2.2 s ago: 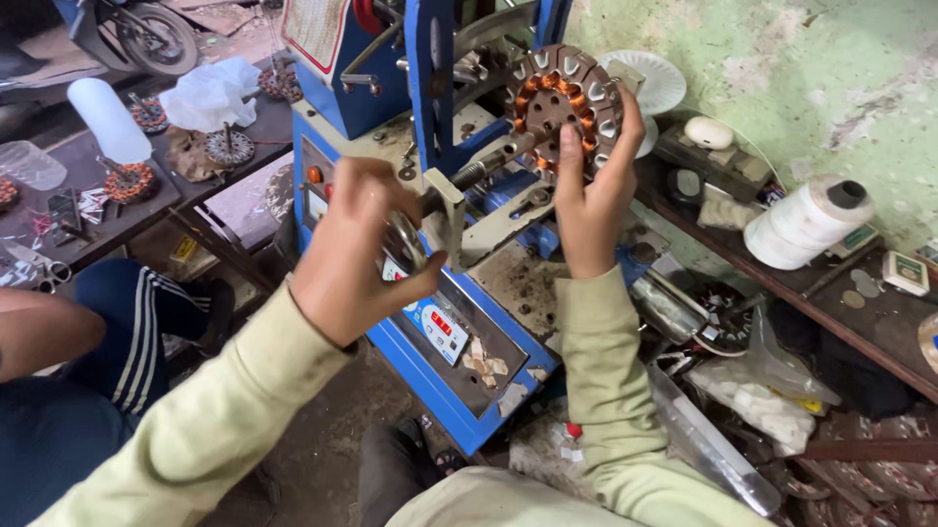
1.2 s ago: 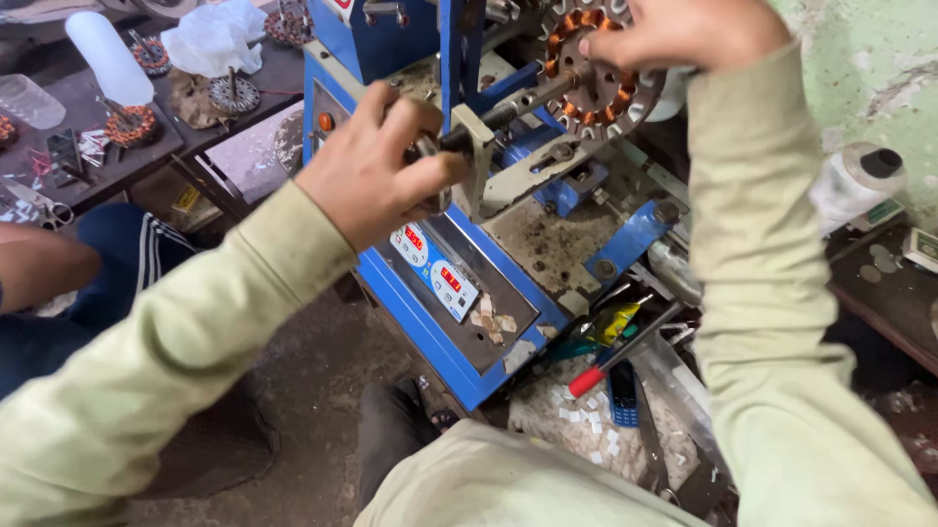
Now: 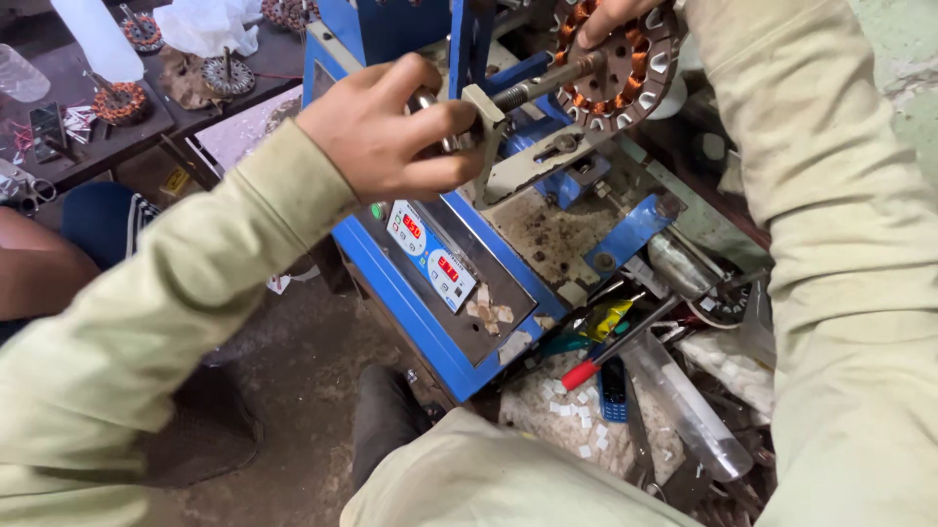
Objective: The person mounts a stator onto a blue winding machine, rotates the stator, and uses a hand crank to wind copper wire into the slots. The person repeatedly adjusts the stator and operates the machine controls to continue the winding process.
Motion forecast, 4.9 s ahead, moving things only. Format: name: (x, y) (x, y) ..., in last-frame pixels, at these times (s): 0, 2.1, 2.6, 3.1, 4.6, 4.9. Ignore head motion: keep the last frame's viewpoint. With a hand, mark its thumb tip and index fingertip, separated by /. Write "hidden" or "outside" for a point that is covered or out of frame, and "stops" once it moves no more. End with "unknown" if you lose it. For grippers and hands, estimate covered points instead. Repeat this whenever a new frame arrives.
round stator with copper coils: (613, 62) hidden outside outside (583, 9) (580, 3)
chrome handwheel with threaded shaft: (437, 129) (423, 110) (423, 110) (423, 110) (423, 98) (411, 97)
metal lever with red handle: (604, 357) (604, 372) (700, 266) (681, 317) stops
right hand: (595, 10)/(612, 8) (629, 395)/(629, 364) (541, 276)/(690, 265) outside outside outside

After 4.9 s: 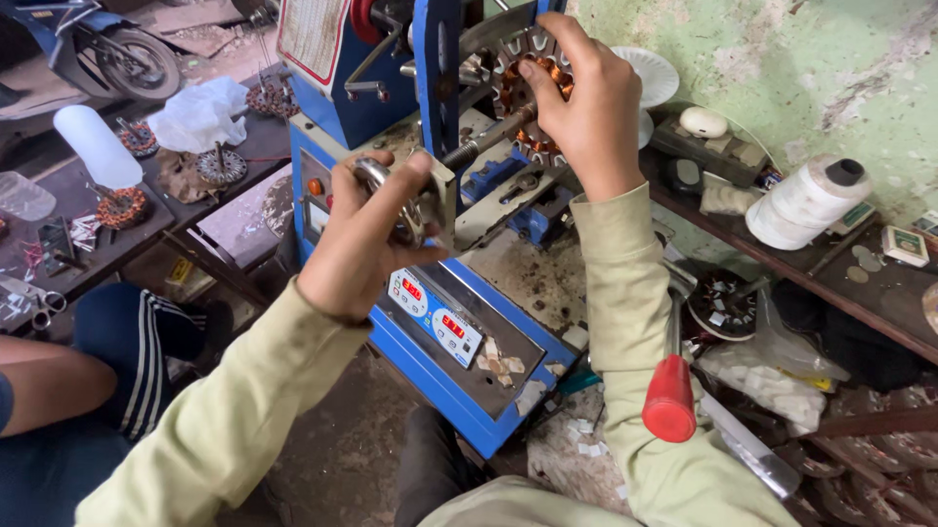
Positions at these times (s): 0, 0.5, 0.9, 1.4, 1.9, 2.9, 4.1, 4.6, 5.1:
round stator with copper coils: (531, 94) (527, 104) (518, 115) (512, 106) (518, 107) (513, 107) (538, 84) (538, 84) (527, 94)
chrome handwheel with threaded shaft: (390, 201) (401, 215) (404, 226) (389, 216) (400, 222) (379, 214) (384, 194) stops
left hand: (436, 212)/(390, 167) (414, 245)/(426, 214) (430, 244)/(403, 218) (389, 180)/(381, 178) (412, 257)/(413, 198) (418, 223)/(375, 185) (432, 180)/(378, 152) (437, 183)/(386, 146) (406, 173)/(377, 152)
right hand: (521, 61)/(542, 18) (527, 70)/(547, 30) (519, 79)/(548, 63) (518, 74)/(546, 52) (523, 73)/(554, 58) (521, 80)/(549, 60) (552, 183)/(588, 141) (542, 384)/(556, 372) (511, 56)/(510, 15)

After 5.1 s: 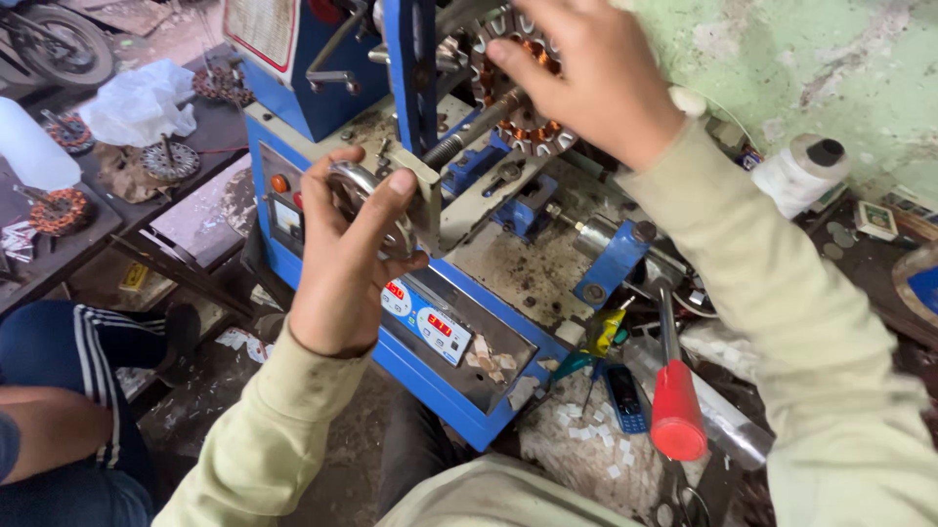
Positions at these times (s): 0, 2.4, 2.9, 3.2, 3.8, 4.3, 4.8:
metal lever with red handle: (673, 378) (739, 340) (748, 150) (757, 145) (754, 150) (758, 138) (758, 138)
right hand: (509, 49)/(507, 2) (702, 248)/(703, 271) (801, 27)/(810, 37) (803, 30)/(822, 45) (814, 33)/(841, 47) (698, 111)/(712, 107) (453, 113)/(448, 95)

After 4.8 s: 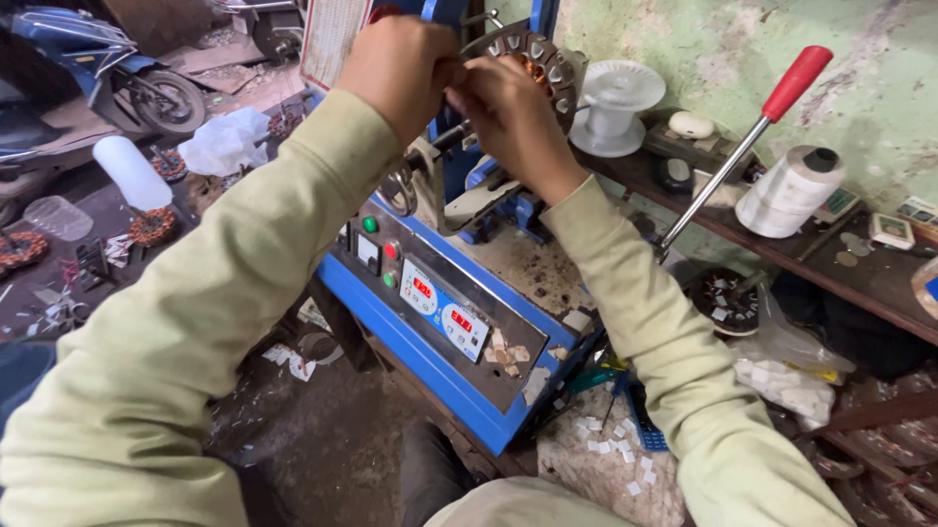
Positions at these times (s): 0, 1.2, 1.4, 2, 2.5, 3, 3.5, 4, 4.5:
left hand: (454, 67)/(450, 63) (407, 313)/(394, 267) (406, 321)/(402, 269) (449, 291)/(453, 272) (499, 150)/(514, 140) (457, 106)/(464, 83) (451, 106)/(468, 94) (461, 115)/(471, 113) (443, 95)/(463, 77)
right hand: (457, 93)/(453, 79) (498, 177)/(501, 181) (504, 179)/(507, 187) (505, 194)/(502, 191) (532, 206)/(532, 206) (496, 120)/(500, 108) (493, 63)/(506, 51) (501, 114)/(502, 102) (447, 34)/(447, 20)

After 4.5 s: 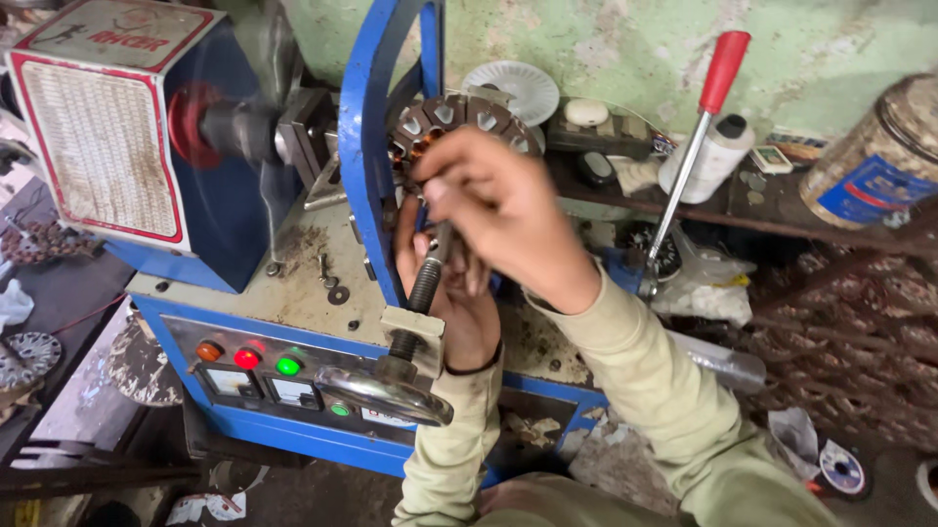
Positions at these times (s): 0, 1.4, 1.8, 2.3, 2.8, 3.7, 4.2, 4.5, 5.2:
left hand: (410, 241)/(411, 195) (436, 244)/(444, 213) (431, 253)/(432, 222) (442, 249)/(435, 222) (451, 243)/(470, 237) (447, 240)/(444, 217) (473, 241)/(454, 211) (471, 249)/(454, 217) (481, 246)/(468, 220)
right hand: (432, 185)/(422, 164) (480, 221)/(473, 170) (462, 217)/(451, 176) (525, 227)/(536, 194) (508, 248)/(510, 235) (500, 198)/(496, 176) (495, 233)/(489, 218) (505, 242)/(507, 237) (508, 236)/(506, 256)

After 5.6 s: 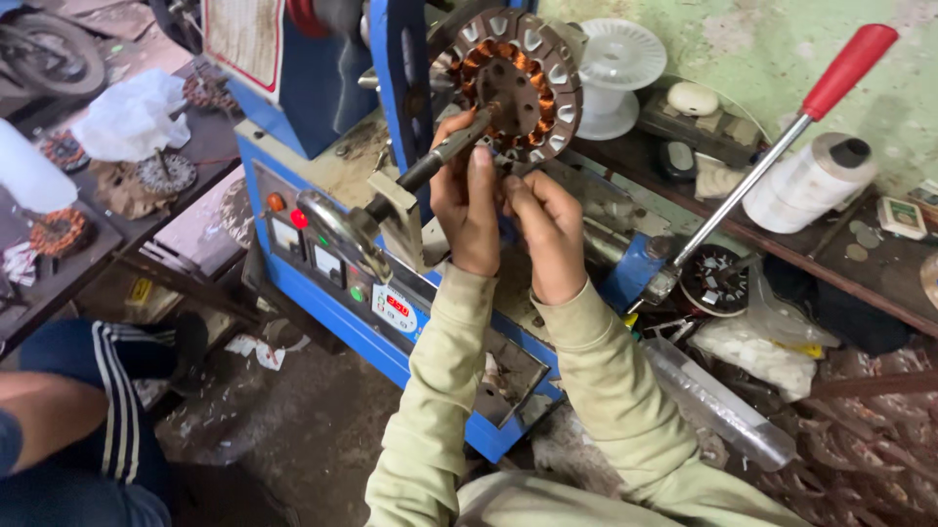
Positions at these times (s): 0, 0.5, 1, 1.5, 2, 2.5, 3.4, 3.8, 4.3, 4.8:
left hand: (479, 153)/(467, 118) (477, 138)/(464, 120) (459, 166)/(447, 134) (479, 180)/(453, 141) (501, 179)/(473, 132) (502, 180)/(475, 128) (490, 169)/(467, 115) stops
right hand: (513, 186)/(509, 210) (502, 234)/(513, 252) (484, 249)/(487, 261) (491, 289)/(498, 289) (515, 312)/(524, 303) (565, 89)/(548, 67) (559, 38)/(540, 25) (541, 57)/(522, 46) (496, 28)/(487, 46) (516, 10)/(503, 42)

